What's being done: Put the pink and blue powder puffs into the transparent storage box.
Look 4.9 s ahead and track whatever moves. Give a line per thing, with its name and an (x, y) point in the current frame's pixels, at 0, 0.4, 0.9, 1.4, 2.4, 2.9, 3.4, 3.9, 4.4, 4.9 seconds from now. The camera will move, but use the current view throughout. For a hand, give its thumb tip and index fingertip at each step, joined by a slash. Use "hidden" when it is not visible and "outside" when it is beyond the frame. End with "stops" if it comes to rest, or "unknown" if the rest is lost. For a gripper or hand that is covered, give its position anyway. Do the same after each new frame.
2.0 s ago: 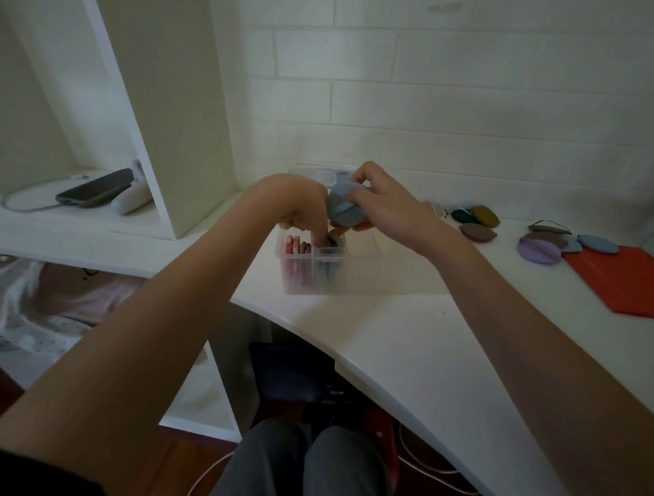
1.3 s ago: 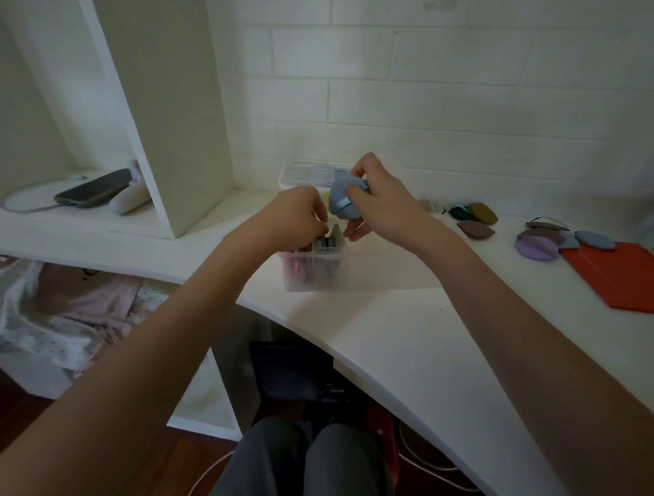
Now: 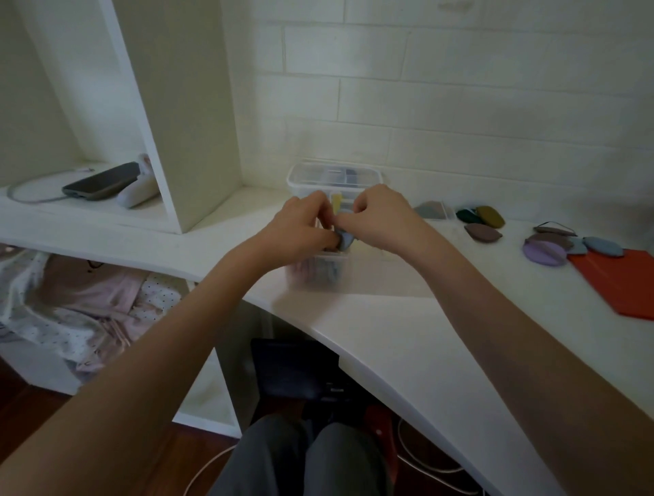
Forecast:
blue powder puff with light blue ribbon: (344, 237) (343, 236) (342, 227) (337, 235) (341, 235) (339, 238) (337, 241) (332, 251) (328, 245) (328, 245)
left hand: (341, 243)/(333, 226) (341, 244)/(339, 231) (343, 239)/(342, 248) (338, 244)/(328, 247) (341, 248)/(345, 221) (337, 251)/(345, 228) (332, 242)/(329, 236) (329, 235)/(326, 234) (317, 218)/(325, 219) (318, 217)/(327, 217)
right hand: (332, 213)/(362, 223) (320, 205)/(348, 210) (338, 239)/(335, 217) (338, 233)/(330, 230) (360, 208)/(341, 211) (368, 216)/(328, 233) (360, 215)/(333, 226) (356, 222)/(326, 232) (349, 215)/(322, 223) (344, 228)/(319, 239)

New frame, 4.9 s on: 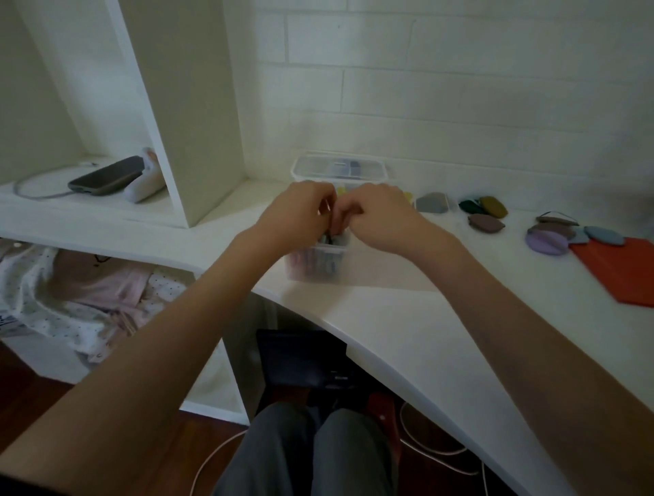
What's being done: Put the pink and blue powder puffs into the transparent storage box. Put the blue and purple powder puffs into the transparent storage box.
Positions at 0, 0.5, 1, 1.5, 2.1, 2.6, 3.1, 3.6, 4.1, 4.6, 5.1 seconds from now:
blue powder puff with light blue ribbon: (579, 236) (579, 236) (579, 236) (576, 225) (572, 212) (572, 219) (555, 216) (559, 197) hidden hidden hidden
blue powder puff with navy ribbon: (605, 236) (605, 236) (605, 236) hidden hidden (608, 234) (600, 209) (569, 193) (552, 197) (496, 201) (501, 207)
purple powder puff: (547, 242) (547, 242) (547, 242) (547, 242) (547, 242) (547, 242) (547, 242) (547, 242) (547, 242) (547, 242) (535, 214)
left hand: (325, 211)/(333, 211) (395, 212)/(395, 197) (396, 213)/(394, 197) (584, 255)/(575, 227) (541, 218)/(538, 220) (537, 232)/(564, 220) (543, 212)/(544, 195) (540, 191)/(549, 193) (539, 201)/(542, 198) (474, 204)/(485, 202) (487, 207)/(488, 204)
right hand: (350, 221)/(326, 232) (411, 194)/(397, 188) (407, 186)/(400, 201) (596, 228)/(599, 216) (579, 221)/(581, 218) (586, 238)/(592, 224) (593, 223)/(625, 202) (555, 222)/(564, 215) (567, 230)/(571, 214) (564, 231)/(552, 212) (514, 221)/(518, 206)

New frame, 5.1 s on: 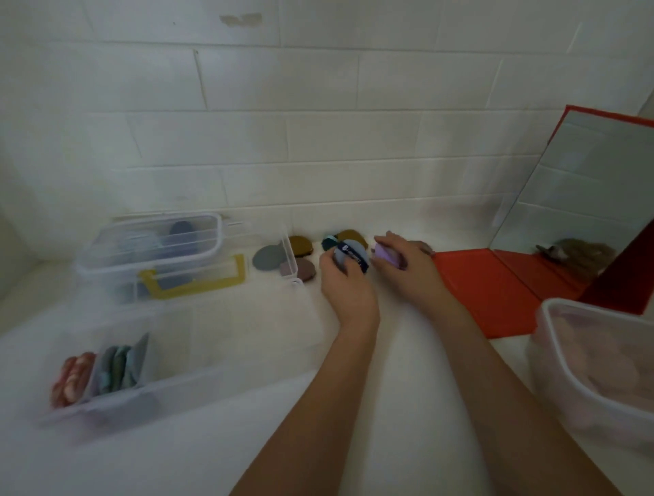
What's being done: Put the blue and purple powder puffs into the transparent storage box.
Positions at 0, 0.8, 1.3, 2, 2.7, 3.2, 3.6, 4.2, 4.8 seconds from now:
blue powder puff with light blue ribbon: hidden hidden hidden hidden hidden hidden hidden (118, 330) (112, 282)
blue powder puff with navy ribbon: (350, 257) (91, 243) (109, 294) (105, 295) (129, 297) (128, 297) (122, 297) (89, 275) (65, 278)
purple powder puff: (387, 255) (383, 268) stops
left hand: (341, 254)/(343, 248) (83, 237)/(84, 223) (91, 280)/(115, 258) (71, 294)/(103, 262) (90, 289)/(95, 274) (106, 281)/(123, 282) (101, 285)/(111, 289) (68, 275)/(85, 283) (64, 282)/(96, 251)
right hand: (374, 258)/(376, 239) (146, 309)/(135, 307) (135, 336)/(133, 337) (120, 306)/(132, 308) (155, 289)/(154, 282) (146, 283)/(154, 272) (151, 284)/(137, 276) (150, 301)/(137, 280) (129, 282)/(139, 275)

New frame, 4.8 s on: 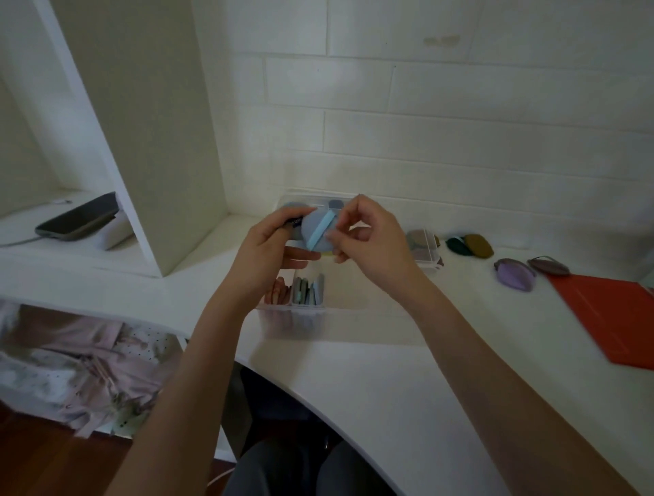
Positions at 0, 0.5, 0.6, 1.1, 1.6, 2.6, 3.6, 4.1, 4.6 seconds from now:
blue powder puff with light blue ribbon: (318, 290) (318, 290) (318, 290) (320, 286) (318, 292) (339, 276) (346, 274) (350, 272) (360, 265)
blue powder puff with navy ribbon: hidden hidden hidden hidden hidden (315, 297) (312, 291) (319, 269) (324, 223)
blue powder puff with light blue ribbon: (320, 229) (308, 239) (309, 241) (308, 241) (306, 238) (307, 245) (302, 244) (302, 242) (305, 249)
left hand: (288, 223)/(316, 205) (307, 232)/(303, 222) (306, 234)/(305, 224) (302, 235)/(302, 224) (297, 237)/(302, 227) (297, 242)/(296, 238) (297, 242)/(293, 235) (303, 244)/(296, 220) (310, 257)/(308, 206)
right hand: (328, 232)/(342, 227) (315, 281)/(309, 276) (317, 281)/(314, 280) (326, 272)/(317, 275) (317, 282)/(309, 282) (348, 263)/(354, 264) (312, 298)/(311, 281) (319, 250)/(323, 253) (336, 238)/(345, 226)

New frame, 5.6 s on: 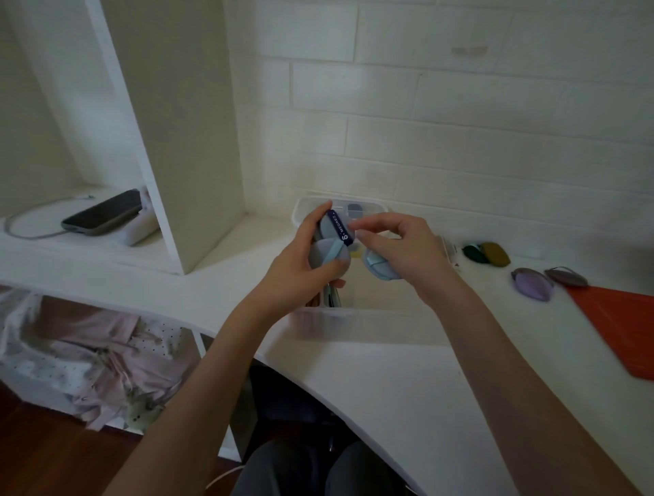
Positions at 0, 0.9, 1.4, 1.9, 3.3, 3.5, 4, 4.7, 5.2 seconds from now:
blue powder puff with light blue ribbon: (380, 263) (418, 233) (359, 235) (309, 232) (355, 266) (352, 278) (340, 297) stops
blue powder puff with navy ribbon: (336, 226) (380, 239) (380, 239) (380, 239) (380, 239) (380, 239) (380, 239) hidden hidden
blue powder puff with light blue ribbon: (329, 256) (321, 260) (325, 235) (296, 239) hidden hidden (313, 286) (313, 222) hidden
blue powder puff with light blue ribbon: hidden hidden hidden hidden hidden hidden hidden (332, 245) (360, 258)
left hand: (348, 256)/(333, 200) (326, 243)/(323, 227) (329, 240)/(339, 215) (313, 223)/(312, 211) (328, 276)/(349, 296) (328, 276)/(345, 294) (326, 279)/(336, 279) (345, 233)/(333, 223) (349, 262)/(354, 286)
right hand: (356, 228)/(351, 222) (418, 194)/(412, 208) (361, 240)/(366, 220) (336, 261)/(347, 263) (365, 250)/(355, 252) (356, 265)/(347, 265) (344, 288)/(327, 293) (342, 242)/(345, 236) (365, 245)/(357, 242)

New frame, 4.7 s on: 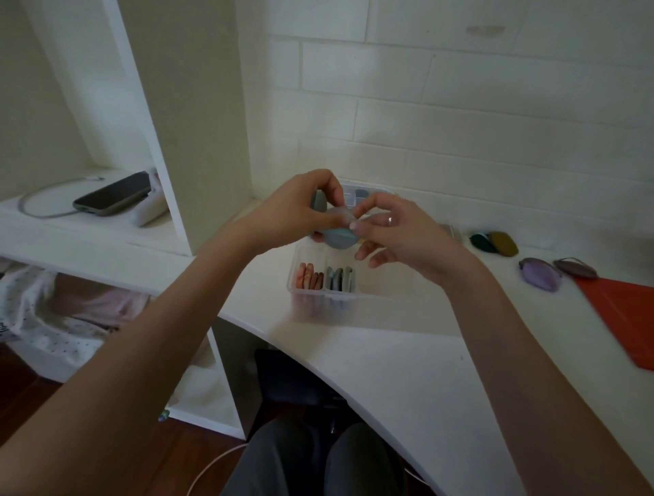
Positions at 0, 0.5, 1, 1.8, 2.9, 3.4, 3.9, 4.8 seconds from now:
blue powder puff with light blue ribbon: (320, 205) hidden hidden hidden (296, 235) (344, 222) (334, 241) (321, 266)
blue powder puff with light blue ribbon: (338, 228) (366, 242) (354, 259) (350, 241) (328, 275) (328, 275) (328, 275) hidden
left hand: (351, 217)/(340, 206) (355, 245)/(359, 270) (351, 262)/(342, 284) (336, 278)/(337, 248) (300, 217)/(323, 214) (322, 253)/(328, 237) (326, 275)/(333, 245) (314, 276)/(324, 259)
right hand: (349, 225)/(352, 219) (372, 228)/(364, 225) (360, 247)/(350, 244) (359, 235)/(358, 227) (319, 240)/(319, 254) (341, 227)/(343, 213) (334, 241)/(326, 239) (323, 267)/(311, 268)

